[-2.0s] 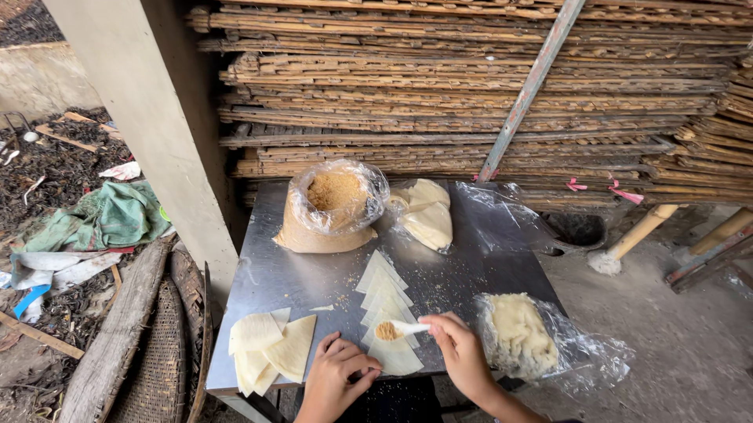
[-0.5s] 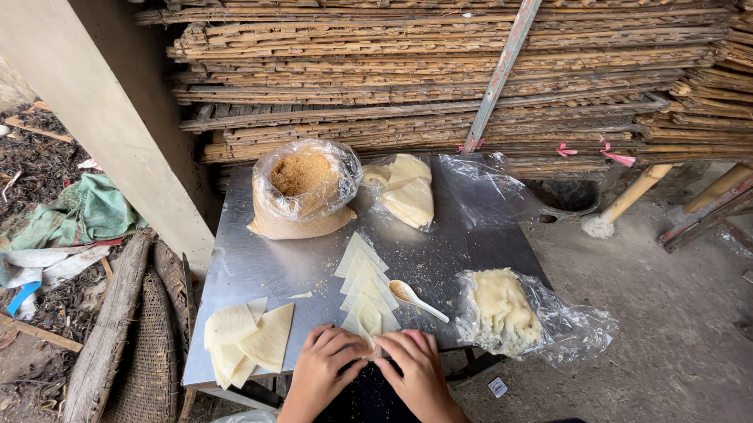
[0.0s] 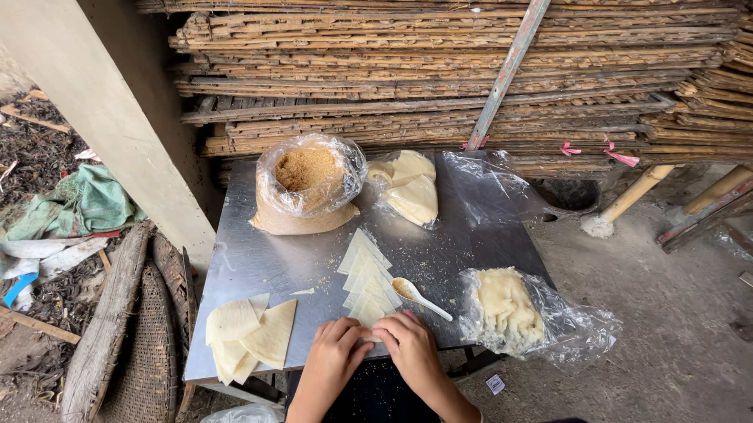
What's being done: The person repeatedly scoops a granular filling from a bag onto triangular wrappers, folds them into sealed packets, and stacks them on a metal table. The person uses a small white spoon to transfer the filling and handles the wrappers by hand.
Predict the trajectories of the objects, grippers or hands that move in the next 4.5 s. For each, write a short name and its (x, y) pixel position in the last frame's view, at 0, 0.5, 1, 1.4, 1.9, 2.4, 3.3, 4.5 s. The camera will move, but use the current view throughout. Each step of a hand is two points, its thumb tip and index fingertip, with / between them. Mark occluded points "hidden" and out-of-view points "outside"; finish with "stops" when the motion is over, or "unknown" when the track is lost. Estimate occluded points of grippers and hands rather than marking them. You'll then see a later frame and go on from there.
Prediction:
pale triangular wrapper: (369, 329) (372, 324) (368, 319) (370, 318) (368, 309) (374, 303) (376, 269) hidden
left hand: (369, 345)/(367, 334) (364, 336)/(367, 328) (367, 331)/(367, 322) (366, 326)/(365, 318) (363, 319)/(363, 304) (361, 326)/(359, 319) (361, 335)/(352, 333) (272, 413)/(267, 407)
right hand: (377, 332)/(378, 327) (377, 331)/(377, 319) (374, 327)/(373, 319) (376, 325)/(374, 314) (374, 314)/(369, 302) (373, 311)/(372, 295) (380, 277)/(384, 267) (431, 311)/(435, 297)

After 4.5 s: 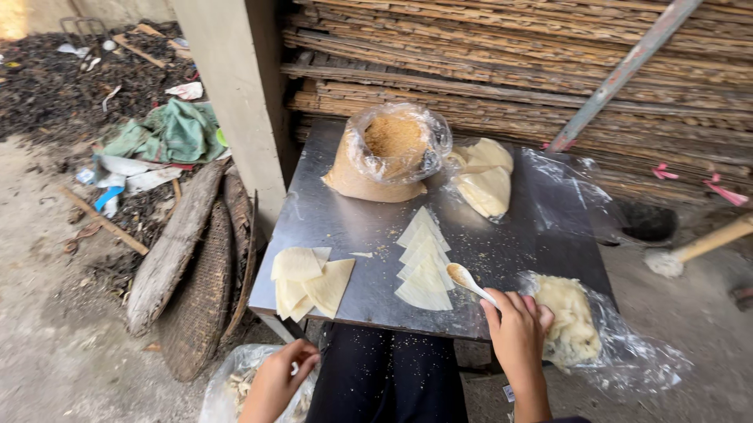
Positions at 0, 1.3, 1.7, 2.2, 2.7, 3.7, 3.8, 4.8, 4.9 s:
small white spoon: (472, 286) (413, 133) (461, 225) (468, 289) (465, 291) (503, 278) stops
pale triangular wrapper: (424, 291) (424, 291) (424, 291) (424, 291) (431, 290) (441, 286) (441, 287) (437, 282) (436, 281)
left hand: (317, 361)/(312, 355) (404, 300)/(401, 294) (406, 300)/(398, 288) (403, 301)/(401, 288) (403, 297)/(395, 288) (422, 303)/(427, 294) (420, 304)/(428, 295) (427, 295)/(427, 288) (425, 293)/(428, 287)
right hand: (485, 303)/(491, 290) (426, 147)/(417, 134) (480, 243)/(468, 232) (471, 309)/(465, 293) (476, 310)/(467, 296) (468, 311)/(479, 295) (457, 313)/(466, 299) (436, 283)/(436, 280) (436, 288)/(434, 281)

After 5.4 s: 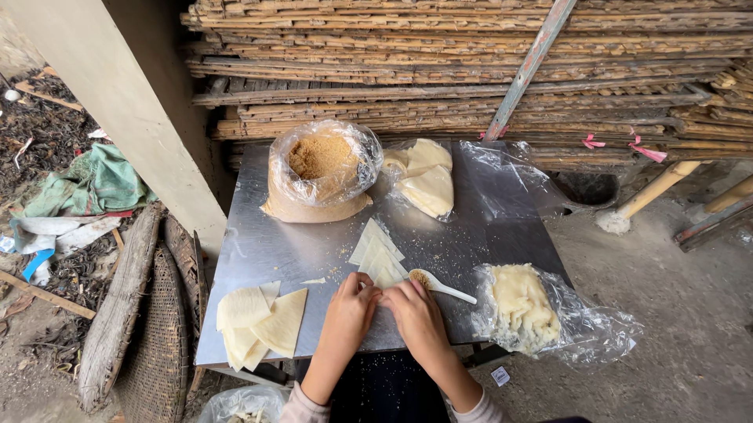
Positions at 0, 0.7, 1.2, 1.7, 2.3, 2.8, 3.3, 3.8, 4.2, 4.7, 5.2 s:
small white spoon: (440, 287) (440, 287) (440, 287) (440, 287) (440, 287) (440, 287) (440, 287) (426, 291) (430, 288) (434, 304) (439, 308)
pale triangular wrapper: (380, 289) (380, 286) (381, 283) (380, 283) (386, 270) (383, 259) (342, 336) hidden hidden hidden hidden
left hand: (378, 299)/(379, 292) (379, 293)/(378, 286) (379, 291)/(378, 278) (375, 298)/(371, 283) (371, 305)/(369, 300) (370, 305)/(366, 302) (345, 347)/(340, 328) outside/(208, 420) outside/(260, 419) (367, 315)/(381, 297) (365, 318)/(365, 309)
right hand: (387, 303)/(388, 296) (384, 293)/(385, 288) (389, 291)/(385, 281) (392, 290)/(386, 275) (404, 284)/(388, 260) (387, 263)/(385, 246) (365, 331)/(359, 316) (452, 304)/(455, 286) (454, 299)/(462, 289) (456, 314)/(461, 305) (458, 321)/(461, 313)

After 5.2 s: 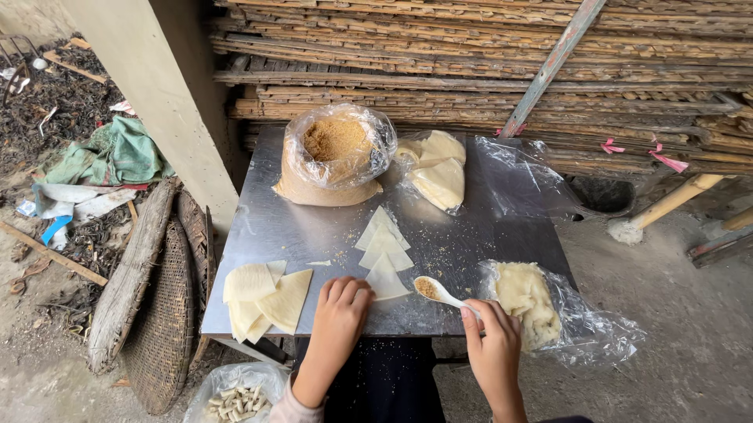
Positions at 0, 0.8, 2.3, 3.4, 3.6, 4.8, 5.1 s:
small white spoon: (444, 296) (390, 309) (428, 286) stops
pale triangular wrapper: (385, 282) (384, 300) (381, 295) (380, 288) (380, 287) (380, 280) (377, 280)
left hand: (369, 301)/(369, 293) (367, 331)/(372, 319) (373, 307)/(374, 302) (374, 305)/(374, 295) (373, 304)/(374, 295) (373, 294)/(373, 278) (372, 293)/(373, 274)
right hand: (460, 312)/(464, 305) (420, 325)/(414, 309) (383, 314)/(387, 304) (379, 305)/(381, 291) (381, 304)/(381, 294) (382, 289)/(379, 276) (381, 286)/(382, 270)

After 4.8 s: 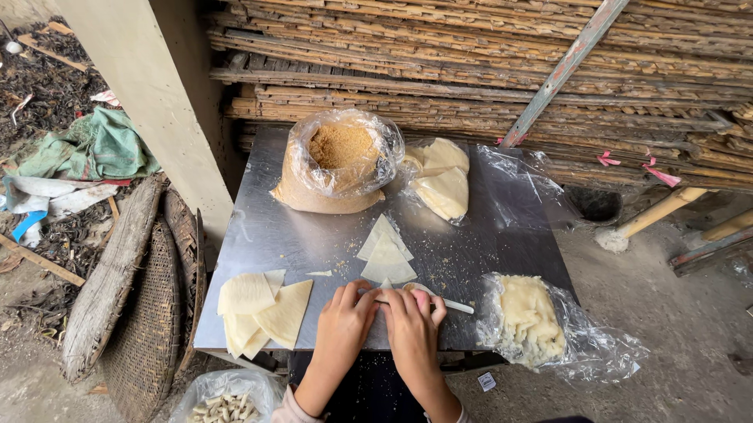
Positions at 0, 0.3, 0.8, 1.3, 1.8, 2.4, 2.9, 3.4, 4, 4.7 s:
small white spoon: (440, 301) (440, 301) (440, 301) (440, 301) (425, 314) (440, 301) (363, 158) (352, 157) (403, 276) (411, 343)
pale triangular wrapper: (384, 295) (380, 295) (380, 303) (384, 299) (359, 349) hidden hidden hidden hidden hidden
pale triangular wrapper: (387, 263) (387, 263) (387, 263) (387, 263) (387, 263) (387, 263) (387, 263) (392, 261) (389, 330) (388, 332)
left hand: (376, 309)/(377, 292) (374, 309)/(377, 289) (377, 312)/(376, 297) (380, 313)/(381, 290) (355, 359)/(348, 348) (228, 410)/outside (370, 309)/(376, 290) (382, 278)/(380, 266) (377, 359)/(375, 341) (378, 358)/(374, 351)
right hand: (385, 304)/(383, 290) (384, 301)/(385, 284) (385, 309)/(386, 298) (402, 307)/(403, 289) (445, 314)/(449, 310) (466, 296)/(469, 296) (390, 156)/(386, 149) (376, 149)/(370, 151) (430, 261)/(424, 262) (427, 335)/(424, 329)

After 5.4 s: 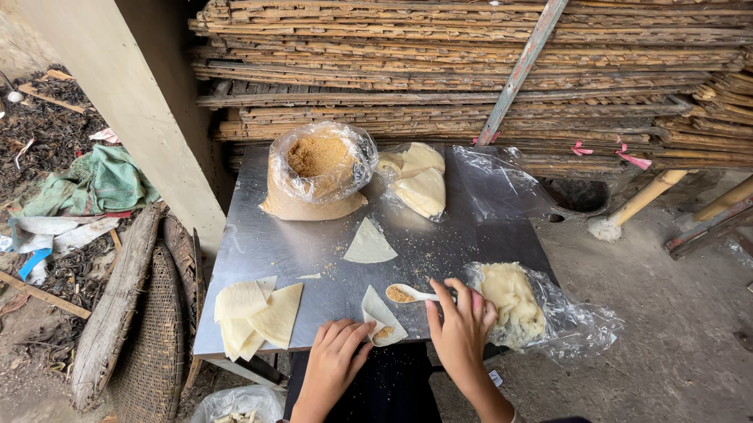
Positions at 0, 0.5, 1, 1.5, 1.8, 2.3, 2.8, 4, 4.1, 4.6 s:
pale triangular wrapper: (381, 318) (376, 316) (376, 305) (371, 304) (370, 301) (372, 298) (370, 296) (371, 304) (370, 307) (370, 300)
left hand: (371, 344)/(370, 325) (372, 347)/(371, 332) (372, 322)/(371, 314) (370, 322)/(369, 316) (368, 320)/(367, 310) (367, 313)/(365, 305) (367, 313)/(367, 301) (365, 315)/(366, 301) (364, 319)/(367, 304) (374, 317)/(374, 298)
right hand: (429, 304)/(435, 291) (387, 342)/(387, 322) (379, 318)/(381, 313) (380, 322)/(377, 312) (377, 320)/(374, 310) (376, 317)/(373, 301) (376, 310)/(373, 301) (377, 305)/(377, 295) (378, 311)/(378, 299) (386, 311)/(388, 293)

